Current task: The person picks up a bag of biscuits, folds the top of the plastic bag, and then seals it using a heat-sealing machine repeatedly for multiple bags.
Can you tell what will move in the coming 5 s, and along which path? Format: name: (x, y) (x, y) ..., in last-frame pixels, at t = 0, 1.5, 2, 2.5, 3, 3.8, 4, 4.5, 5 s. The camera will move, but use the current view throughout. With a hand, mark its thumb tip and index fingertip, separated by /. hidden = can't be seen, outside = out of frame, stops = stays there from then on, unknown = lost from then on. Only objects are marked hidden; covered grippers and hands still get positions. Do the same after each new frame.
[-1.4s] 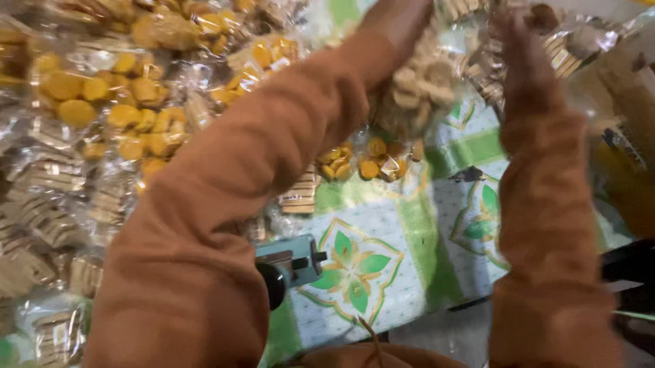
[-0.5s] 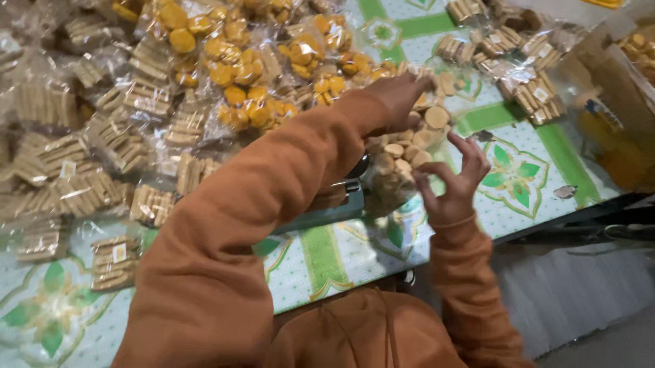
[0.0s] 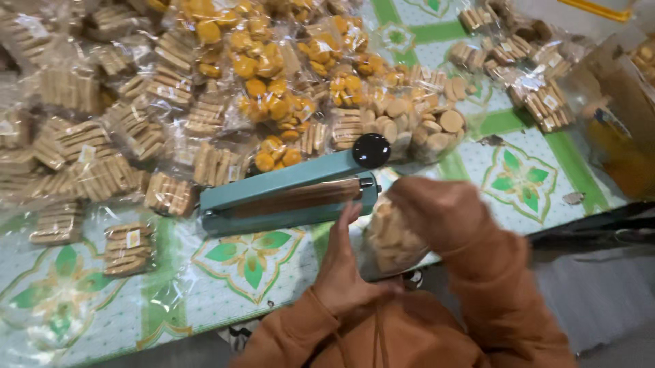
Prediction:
clear bag of round beige biscuits: (395, 237) (320, 239) (312, 242) (316, 243) (309, 252) (316, 259) (314, 260) (312, 243) (318, 244)
left hand: (399, 284)/(350, 204) (337, 267)/(297, 210) (334, 269)/(281, 208) (306, 252)/(302, 236) (297, 244)/(303, 236) (305, 273)/(306, 266) (302, 254)/(304, 246) (295, 227)/(301, 222) (307, 233)/(305, 229)
right hand: (393, 200)/(399, 197) (341, 243)/(329, 232) (326, 248)/(328, 207) (329, 201)/(322, 204) (329, 240)/(324, 235) (342, 260)/(334, 257) (331, 244)/(327, 241) (323, 216)/(318, 214) (322, 227)/(328, 223)

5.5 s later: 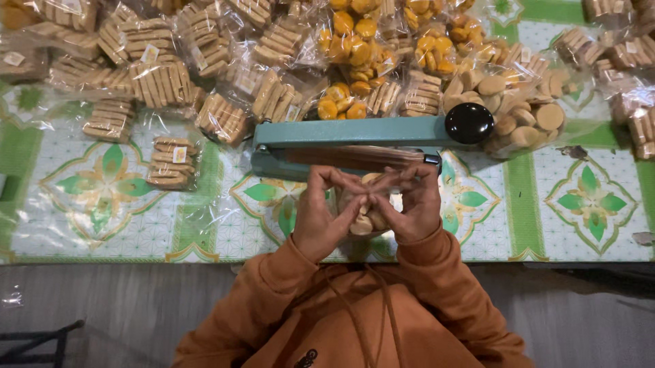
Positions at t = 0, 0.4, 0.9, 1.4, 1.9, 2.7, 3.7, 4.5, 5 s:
teal heat sealer with black knob: (350, 148) (350, 148) (350, 148) (350, 148) (348, 151) (341, 160) stops
left hand: (361, 196)/(338, 183) (358, 206)/(336, 187) (352, 205)/(383, 206) (351, 180)/(388, 191) (347, 185)/(383, 192) (344, 182)/(382, 191) stops
right hand: (373, 195)/(403, 173) (386, 203)/(387, 198) (388, 171)/(387, 161) (383, 127)/(378, 125) (409, 121)/(411, 121) (368, 138)/(361, 136) (362, 136)/(362, 134) (365, 134)/(360, 129) (364, 134)/(360, 129)

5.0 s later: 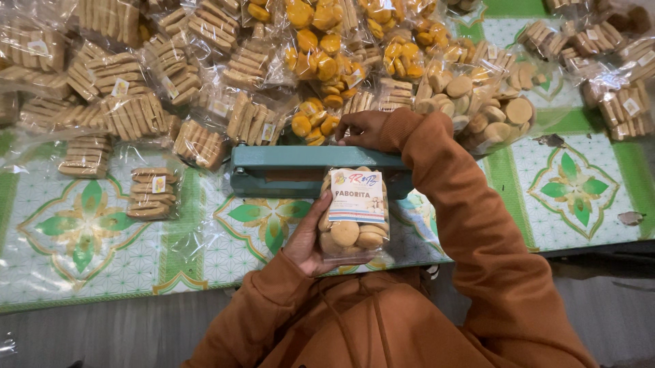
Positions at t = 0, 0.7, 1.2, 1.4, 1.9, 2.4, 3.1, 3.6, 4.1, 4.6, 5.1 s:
clear bag of round beige biscuits: (354, 215) (355, 214) (351, 237) (345, 234) (347, 224) (354, 221) (355, 221) (349, 231) (358, 225) (494, 249) (576, 27)
left hand: (325, 192)/(363, 197) (324, 192)/(365, 201) (331, 250)/(350, 199) (340, 260)/(349, 190) (339, 210)/(339, 209) (376, 243)/(339, 168) (377, 247)/(343, 166) (370, 239)/(332, 176) (374, 238)/(339, 184) (349, 227)/(337, 187) (342, 222)/(326, 187)
right hand: (344, 145)/(340, 139) (346, 142)/(339, 133) (372, 195)/(363, 174) (365, 207)/(362, 198) (372, 210)/(370, 201) (364, 219)/(367, 187) (368, 217)/(372, 206) (368, 204)/(371, 197) (372, 208)/(379, 202) (538, 238)/(532, 229) outside/(624, 10)

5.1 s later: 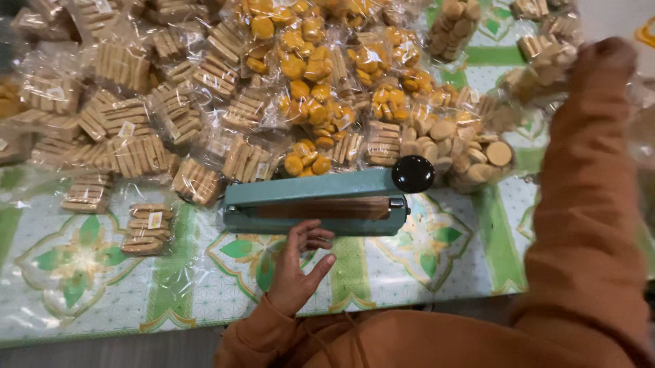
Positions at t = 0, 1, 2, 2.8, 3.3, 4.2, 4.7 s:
clear bag of round beige biscuits: (538, 76) (444, 82) stops
clear bag of round beige biscuits: (434, 135) (527, 127) (336, 251) (330, 263) (333, 267) (332, 258) (325, 260)
left hand: (334, 258)/(318, 224) (372, 273)/(362, 226) (341, 268)/(317, 234) (323, 258)/(320, 253) (331, 312)/(328, 297) (324, 250)/(326, 240) (315, 244)/(324, 244)
right hand: (586, 49)/(581, 59) (588, 141)/(586, 137) (351, 278)/(352, 223) (349, 253)/(347, 253) (366, 311)/(347, 291) (345, 249)/(345, 246) (328, 256)/(333, 255)

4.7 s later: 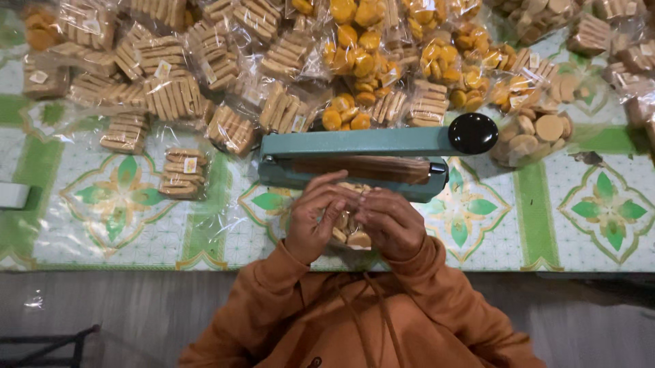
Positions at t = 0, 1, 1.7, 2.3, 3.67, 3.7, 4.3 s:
clear bag of round beige biscuits: (354, 220) (359, 221) (388, 240) (385, 204) (376, 212) stops
left hand: (345, 202)/(354, 204) (354, 204)/(325, 198) (346, 224)/(383, 214) (348, 187)/(394, 188) (342, 190)/(387, 190) (342, 190)/(387, 190) (334, 187)/(377, 190)
right hand: (356, 216)/(362, 215) (370, 207)/(403, 193) (395, 189)/(397, 185) (386, 141)/(389, 136) (375, 147)/(370, 146) (374, 147)/(369, 146) (372, 131)/(371, 130)

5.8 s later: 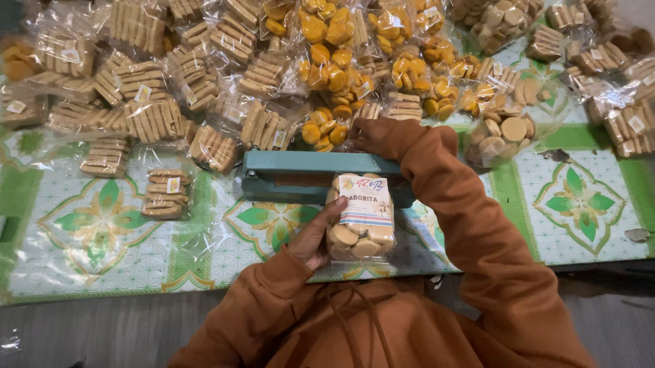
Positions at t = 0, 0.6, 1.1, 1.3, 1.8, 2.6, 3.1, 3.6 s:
clear bag of round beige biscuits: (361, 219) (361, 219) (361, 219) (362, 218) (361, 238) (355, 227) (369, 225) (367, 229)
left hand: (340, 200)/(364, 204) (341, 199)/(363, 205) (341, 199)/(364, 204) (341, 199)/(364, 203) (347, 255)/(352, 199) (346, 217)/(344, 215) (389, 252)/(356, 179) (387, 255)/(356, 178)
right hand: (355, 145)/(356, 135) (352, 145)/(356, 136) (352, 145)/(357, 135) (353, 144)/(357, 134) (374, 159)/(371, 143) (384, 216)/(383, 209) (371, 232)/(372, 192) (370, 219)/(375, 212)

